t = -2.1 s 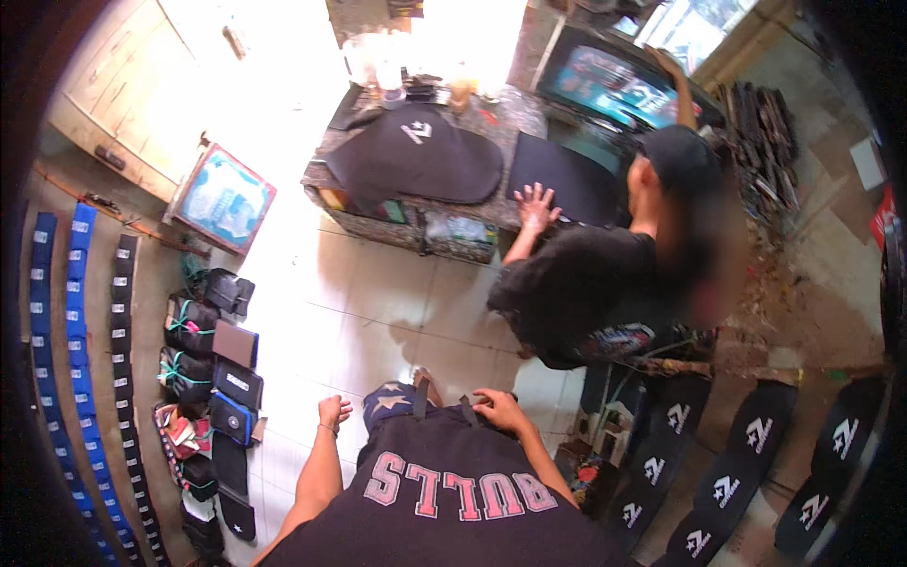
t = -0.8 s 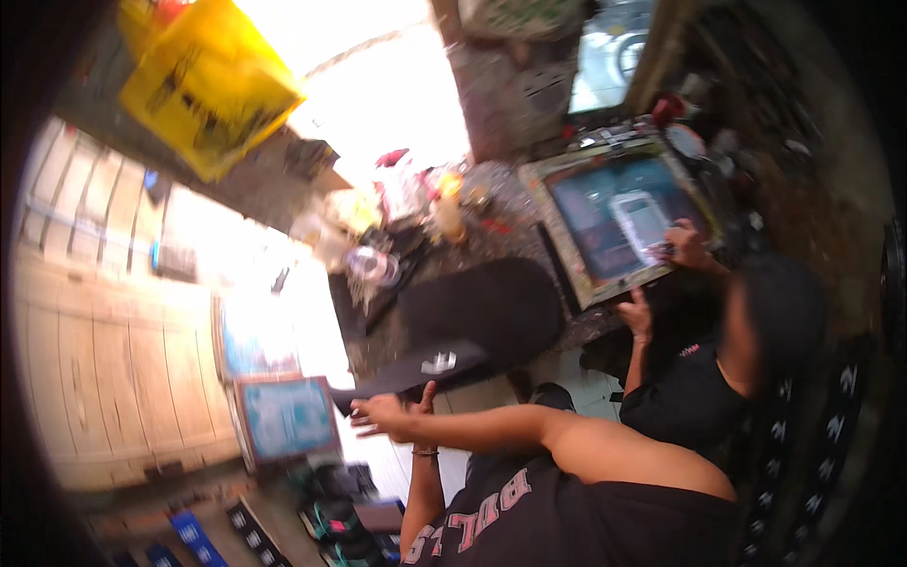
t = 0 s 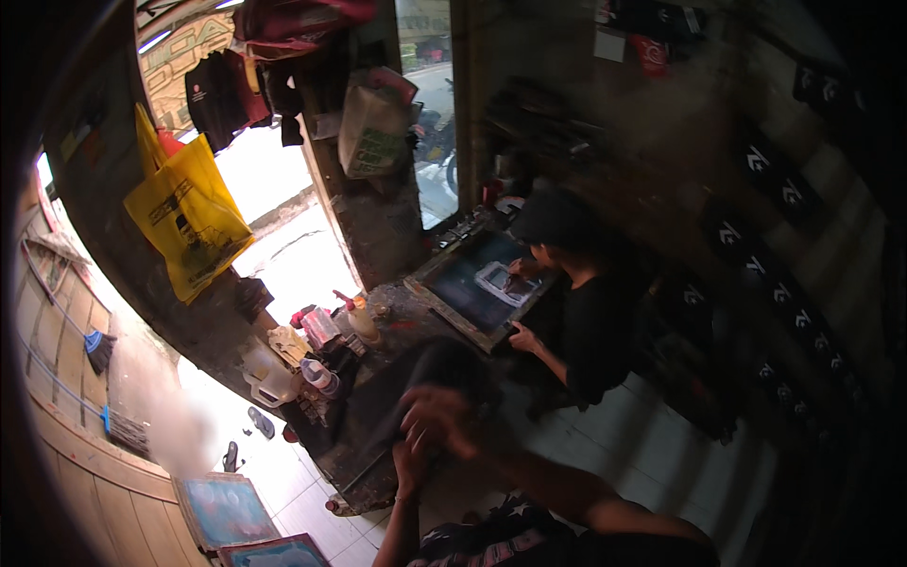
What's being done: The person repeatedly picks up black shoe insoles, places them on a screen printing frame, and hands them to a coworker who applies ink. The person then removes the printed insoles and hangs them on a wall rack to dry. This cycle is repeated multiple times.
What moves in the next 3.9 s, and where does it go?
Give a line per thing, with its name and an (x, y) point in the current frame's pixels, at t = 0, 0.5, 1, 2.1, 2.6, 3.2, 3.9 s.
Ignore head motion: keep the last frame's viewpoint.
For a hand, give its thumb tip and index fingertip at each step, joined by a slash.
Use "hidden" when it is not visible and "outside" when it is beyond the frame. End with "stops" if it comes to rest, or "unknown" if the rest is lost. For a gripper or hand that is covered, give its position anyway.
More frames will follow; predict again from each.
black Converse-printed fabric panel: (418, 404) (598, 425) (728, 422) (830, 221) (815, 226) stops
left hand: (420, 431)/(419, 424) (542, 403)/(546, 391) (694, 383)/(688, 376) (821, 193)/(820, 186) (791, 211)/(790, 201) outside (627, 559)/(629, 564)
right hand: (431, 405)/(411, 402) (666, 412)/(650, 405) (745, 445)/(747, 433) (853, 243)/(854, 237) (837, 243)/(846, 239) (669, 426)/(661, 422) (456, 415)/(456, 420)

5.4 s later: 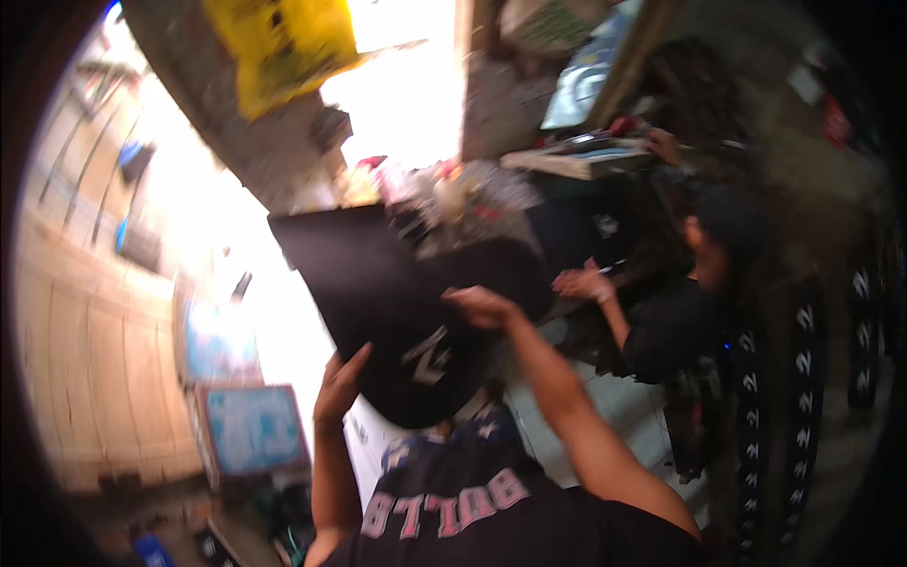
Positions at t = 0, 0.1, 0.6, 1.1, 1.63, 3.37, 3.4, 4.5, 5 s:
black Converse-printed fabric panel: (385, 315) (378, 308) (424, 322) (416, 367) (341, 410) (423, 309) (437, 308) (678, 428) (715, 394)
black Converse-printed fabric panel: (581, 234) (581, 234) (581, 234) (581, 234) (506, 276) (634, 426) (641, 441) (736, 542) hidden
left hand: (365, 354)/(367, 341) (343, 349)/(346, 336) (347, 332)/(336, 314) (353, 359)/(343, 337) (305, 400)/(301, 399) (404, 358)/(399, 349) (425, 358)/(422, 348) (740, 425)/(740, 419) (765, 399)/(765, 395)
right hand: (448, 297)/(443, 302) (435, 290)/(434, 289) (488, 288)/(489, 293) (472, 335)/(474, 343) (492, 315)/(507, 298) (647, 451)/(655, 438) (662, 463)/(671, 450) (741, 549)/(736, 559) unknown

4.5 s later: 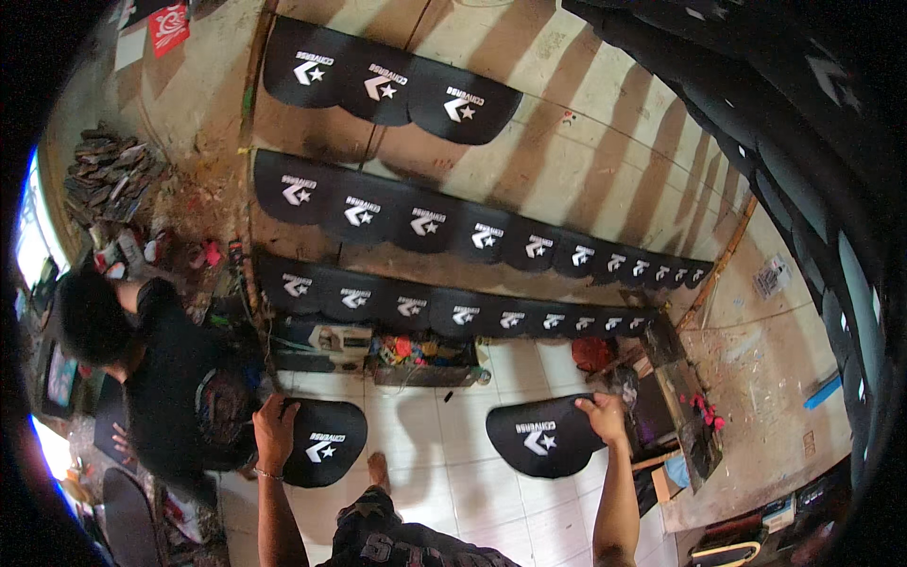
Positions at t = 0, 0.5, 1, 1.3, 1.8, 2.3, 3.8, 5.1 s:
black Converse-printed fabric panel: (320, 442) (345, 328) (388, 345) (407, 346) (408, 343) (423, 339) (622, 116) hidden
black Converse-printed fabric panel: (543, 435) (569, 105) (548, 109) (569, 76) (532, 136) (523, 127) stops
left hand: (293, 405)/(285, 402) (314, 326)/(308, 324) (356, 337)/(353, 342) (373, 337)/(369, 341) (382, 335)/(379, 338) (400, 331)/(396, 335) (466, 342)/(460, 340) (467, 560)/(471, 558)
right hand: (580, 403)/(594, 414) (638, 124)/(634, 124) (600, 103)/(594, 105) (614, 66)/(604, 66) (568, 130)/(577, 120) (572, 155)/(584, 149) (648, 107)/(642, 106) (397, 426)/(377, 418)

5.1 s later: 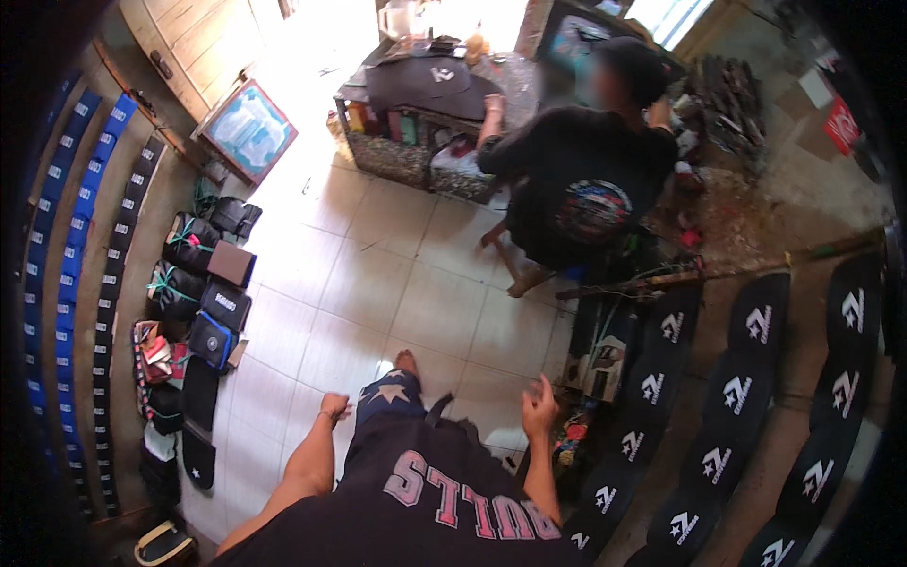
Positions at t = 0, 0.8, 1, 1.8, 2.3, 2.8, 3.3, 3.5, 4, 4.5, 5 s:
black Converse-printed fabric panel: (422, 81) (422, 81) (420, 83) (415, 50) (429, 54) (412, 154) (394, 366) (416, 422) (488, 537) hidden hidden
left hand: (348, 397)/(348, 402) (325, 301)/(329, 307) (324, 227)/(325, 234) (399, 94)/(405, 103) (423, 70)/(430, 81) (498, 90)/(500, 114) (450, 315)/(473, 315) (467, 380)/(493, 395) (559, 521)/(560, 518) unknown
right hand: (526, 397)/(541, 379) (436, 139)/(434, 140) (456, 111)/(465, 115) (417, 45)/(415, 50) (391, 128)/(395, 134) (428, 229)/(433, 236) (364, 434)/(373, 447) (376, 471)/(390, 488) outside unknown

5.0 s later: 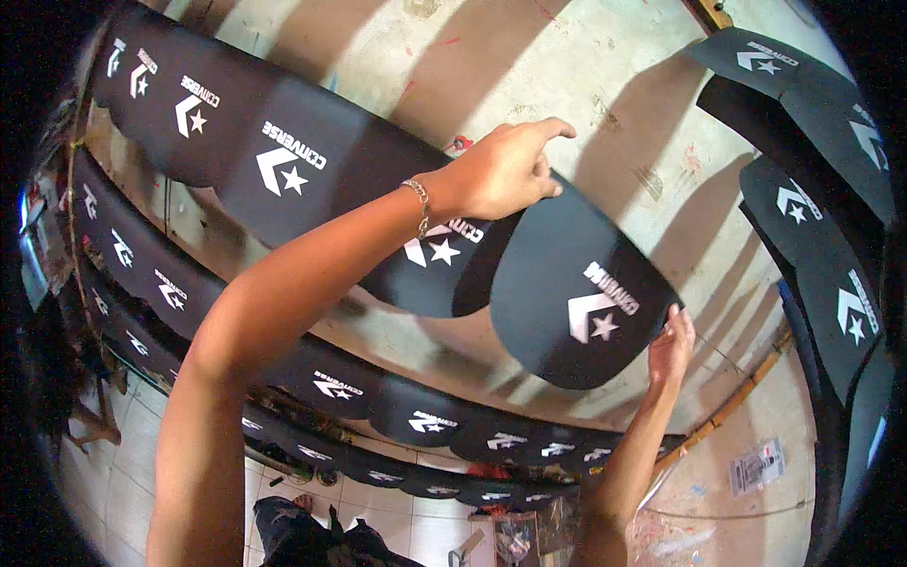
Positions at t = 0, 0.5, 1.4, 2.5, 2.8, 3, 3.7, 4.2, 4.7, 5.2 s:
black Converse-printed fabric panel: (584, 295) (544, 285) hidden hidden hidden hidden hidden hidden hidden hidden
left hand: (559, 190)/(573, 144) (245, 338)/(226, 313) outside unknown
right hand: (674, 306)/(671, 293) (630, 296)/(642, 280) (153, 532)/(149, 529) unknown

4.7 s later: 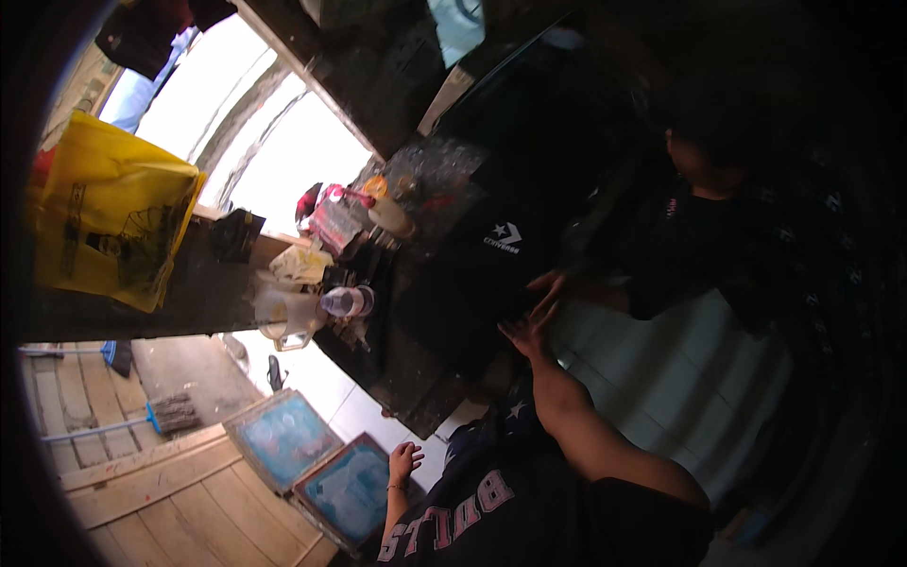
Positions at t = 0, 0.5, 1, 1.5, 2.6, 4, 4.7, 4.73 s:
black Converse-printed fabric panel: (482, 262) (459, 286) (410, 377) (409, 389) (451, 393) (370, 425) (363, 421) (364, 421)
left hand: (411, 444)/(414, 443) (429, 434)/(433, 432) (427, 428)/(430, 417) (412, 436)/(411, 415) (389, 418)/(393, 403) (338, 424)/(327, 410) stops
right hand: (537, 307)/(518, 306) (494, 306)/(500, 312) (393, 391)/(390, 390) (437, 359)/(457, 322) (522, 358)/(520, 360) (553, 419)/(552, 419) stops

